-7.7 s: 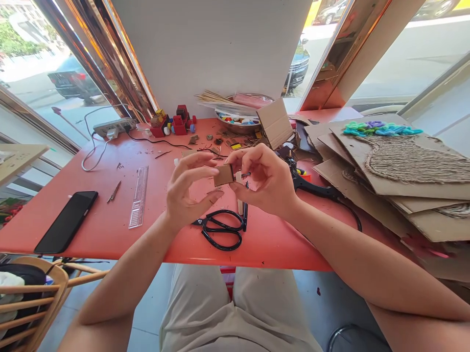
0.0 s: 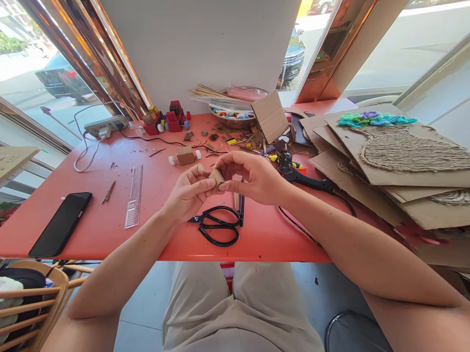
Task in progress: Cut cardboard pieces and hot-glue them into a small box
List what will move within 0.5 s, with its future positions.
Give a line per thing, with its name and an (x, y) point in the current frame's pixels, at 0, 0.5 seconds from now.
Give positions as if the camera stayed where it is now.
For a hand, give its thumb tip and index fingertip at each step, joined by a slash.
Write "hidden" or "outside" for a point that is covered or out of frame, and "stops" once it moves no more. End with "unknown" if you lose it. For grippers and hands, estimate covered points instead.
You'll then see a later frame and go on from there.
left hand: (221, 182)/(204, 176) (216, 177)/(194, 171)
right hand: (212, 187)/(214, 173) (220, 186)/(228, 188)

